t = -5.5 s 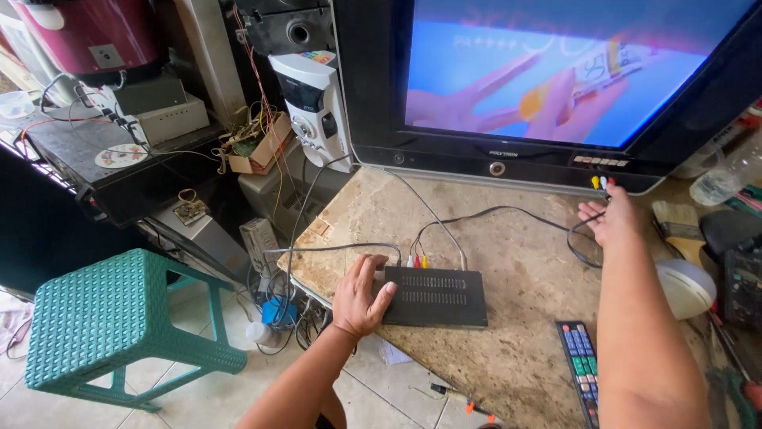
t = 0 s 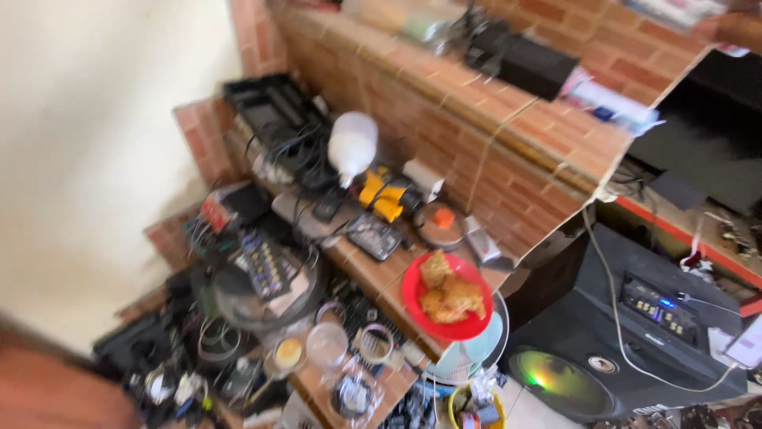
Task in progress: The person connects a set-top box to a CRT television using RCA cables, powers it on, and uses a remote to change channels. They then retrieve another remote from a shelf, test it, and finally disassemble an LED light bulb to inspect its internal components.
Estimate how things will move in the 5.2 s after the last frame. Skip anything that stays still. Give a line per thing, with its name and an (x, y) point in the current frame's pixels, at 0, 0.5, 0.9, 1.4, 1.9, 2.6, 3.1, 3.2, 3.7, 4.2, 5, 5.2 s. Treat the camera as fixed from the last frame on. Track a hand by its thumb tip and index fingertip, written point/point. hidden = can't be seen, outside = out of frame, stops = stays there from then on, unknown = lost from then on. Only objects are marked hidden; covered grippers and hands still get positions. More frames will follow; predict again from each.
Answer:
thin roll of tape: (376, 343) (376, 343) (376, 343) (376, 343) (378, 352) (368, 369) (368, 356) (379, 338) (380, 338) (365, 370) (372, 359) (372, 359)

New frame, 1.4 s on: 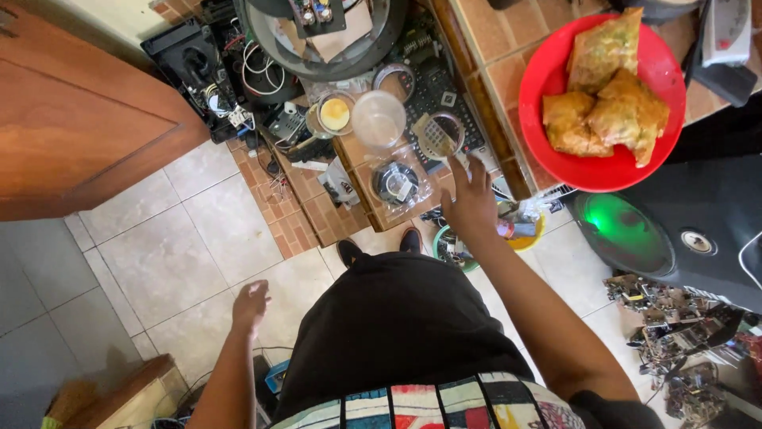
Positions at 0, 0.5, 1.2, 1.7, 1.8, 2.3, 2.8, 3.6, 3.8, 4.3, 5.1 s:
black remote control: hidden (444, 97) (444, 97) (444, 97) (444, 97) (444, 97) (444, 97) (444, 97) (430, 93) (426, 98) (433, 94)
thin roll of tape: (442, 135) (441, 144) (423, 159) (427, 146) (448, 129) (450, 130) (418, 160) (431, 151) stops
left hand: (266, 282)/(260, 284) (270, 318)/(266, 322) (354, 245)/(335, 228) (389, 227)/(363, 195) (390, 228)/(365, 194) (391, 221)/(365, 194) (394, 223)/(368, 191) (391, 230)/(371, 197) (391, 230)/(372, 197) (391, 230)/(372, 197) (308, 120)/(302, 130)
right hand: (446, 192)/(449, 158) (452, 168)/(455, 155) (427, 187)/(434, 170) (436, 175)/(432, 162) (444, 164)/(444, 152) (445, 165)/(451, 154) (462, 174)/(454, 152) (443, 134)/(447, 141) (432, 158)/(443, 130) (431, 139)/(444, 118) (438, 140)/(449, 109)

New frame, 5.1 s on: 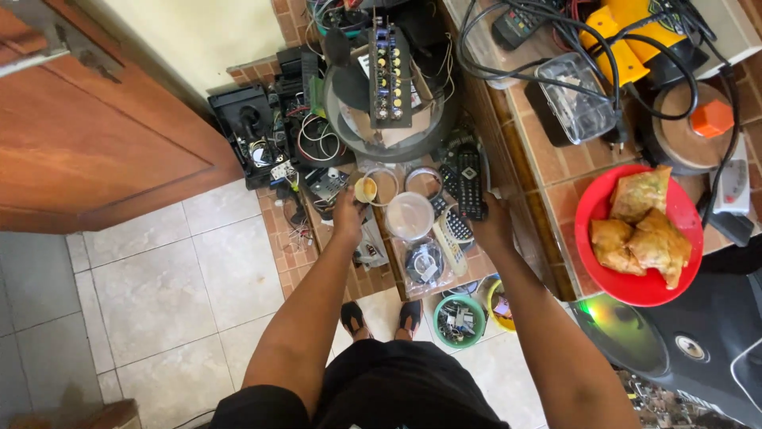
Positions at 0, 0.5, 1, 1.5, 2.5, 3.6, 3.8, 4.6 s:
black remote control: (469, 181) (483, 207) (485, 195) (490, 198) (547, 420) outside outside outside
small round clear container of yellow paste: (368, 188) (388, 181) (388, 181) (388, 181) (388, 181) hidden hidden hidden
left hand: (352, 184)/(340, 190) (381, 190)/(377, 191) (376, 216)/(370, 221) (419, 260)/(401, 250) (531, 336)/(563, 364) outside outside outside
right hand: (466, 219)/(478, 194) (495, 207)/(496, 199) (491, 221)/(504, 212) (496, 220)/(494, 214) outside outside outside outside

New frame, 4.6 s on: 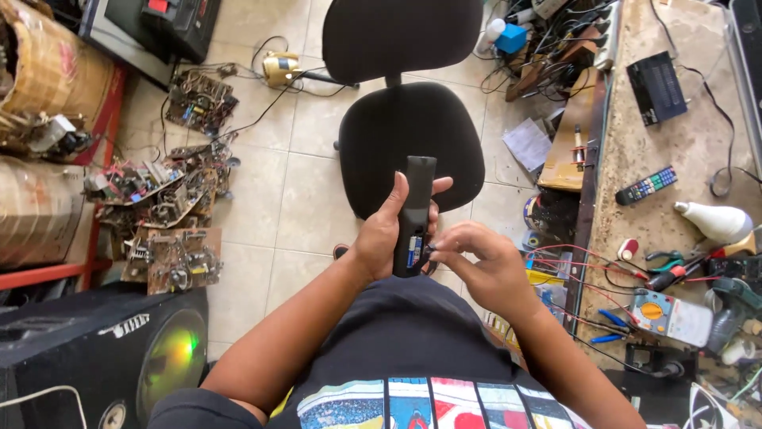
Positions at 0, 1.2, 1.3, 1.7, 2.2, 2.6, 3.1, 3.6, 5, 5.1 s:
black remote control: (414, 216) (469, 213) (471, 215) (474, 209) (476, 180) (489, 164) (490, 173) (507, 182) (533, 216) (537, 217)
left hand: (396, 174)/(444, 181) (465, 211)/(464, 189) (465, 209)/(463, 190) (468, 200)/(470, 181) (465, 179)/(456, 156) (498, 179)/(471, 146) (500, 186)/(475, 159) (499, 181)/(508, 170) (333, 242)/(323, 245) (331, 240)/(320, 244)
right hand: (434, 253)/(438, 247) (482, 233)/(481, 226) (479, 233)/(479, 226) (482, 228)/(482, 220) (474, 229)/(488, 188) (496, 209)/(504, 180) (499, 218)/(505, 207) (514, 233)/(533, 214) (547, 214)/(525, 206) (552, 214)/(527, 207)

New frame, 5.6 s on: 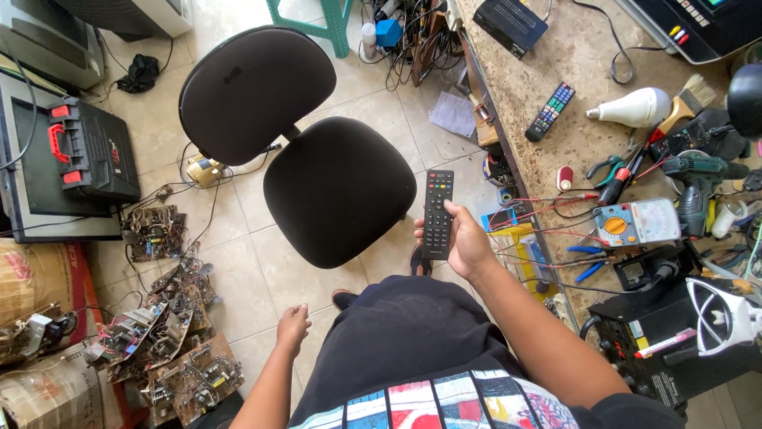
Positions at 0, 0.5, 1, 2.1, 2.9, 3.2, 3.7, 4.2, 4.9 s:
black remote control: (437, 214) (452, 225) (460, 230) (489, 233) (486, 233) (481, 233) (533, 180) (484, 98) (405, 17)
wooden paintbrush with red-tipped handle: (687, 104) (687, 104) (687, 104) (687, 104) (687, 104) (687, 104) (687, 104) (687, 104) (666, 102)
right hand: (447, 204)/(427, 208) (462, 213)/(443, 222) (470, 219)/(453, 226) (495, 214)/(477, 230) (493, 214)/(477, 229) (488, 217)/(470, 229) (550, 171)/(528, 172) (628, 138)/(625, 140) (641, 128)/(646, 142)

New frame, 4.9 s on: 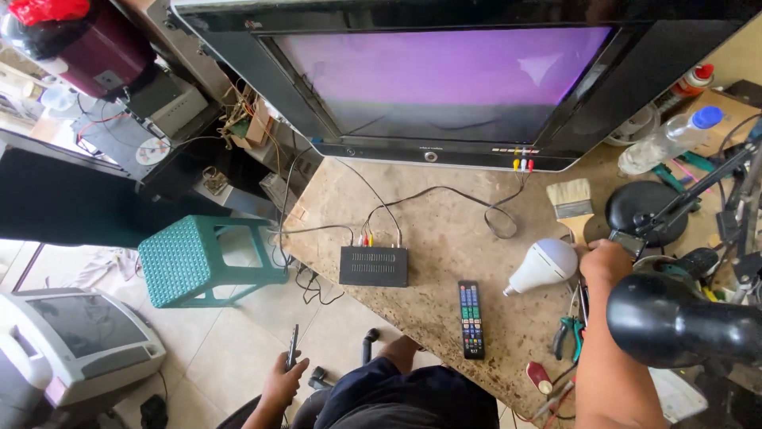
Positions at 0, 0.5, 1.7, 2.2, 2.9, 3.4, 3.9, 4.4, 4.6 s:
black remote control: (293, 348) (295, 397) (247, 338) (244, 316) (330, 303) (370, 320) (400, 355) (407, 353) (406, 350)
wooden paintbrush with red-tipped handle: (574, 212) (580, 207) (397, 260) (390, 275) (590, 327) (553, 337) stops
left hand: (308, 360)/(303, 356) (311, 406)/(302, 404) (257, 346)/(252, 347) (254, 325)/(251, 325) (341, 326)/(329, 304) (372, 361)/(375, 315) (303, 363)/(306, 352) (280, 366)/(287, 356) (282, 354)/(290, 343)
right hand: (574, 244)/(591, 247) (582, 235)/(597, 235) (384, 269)/(391, 268) (396, 281)/(405, 276) (579, 354)/(616, 360) (358, 318)/(365, 307) (392, 336)/(398, 346) (397, 338)/(398, 346) (399, 337)/(399, 344)

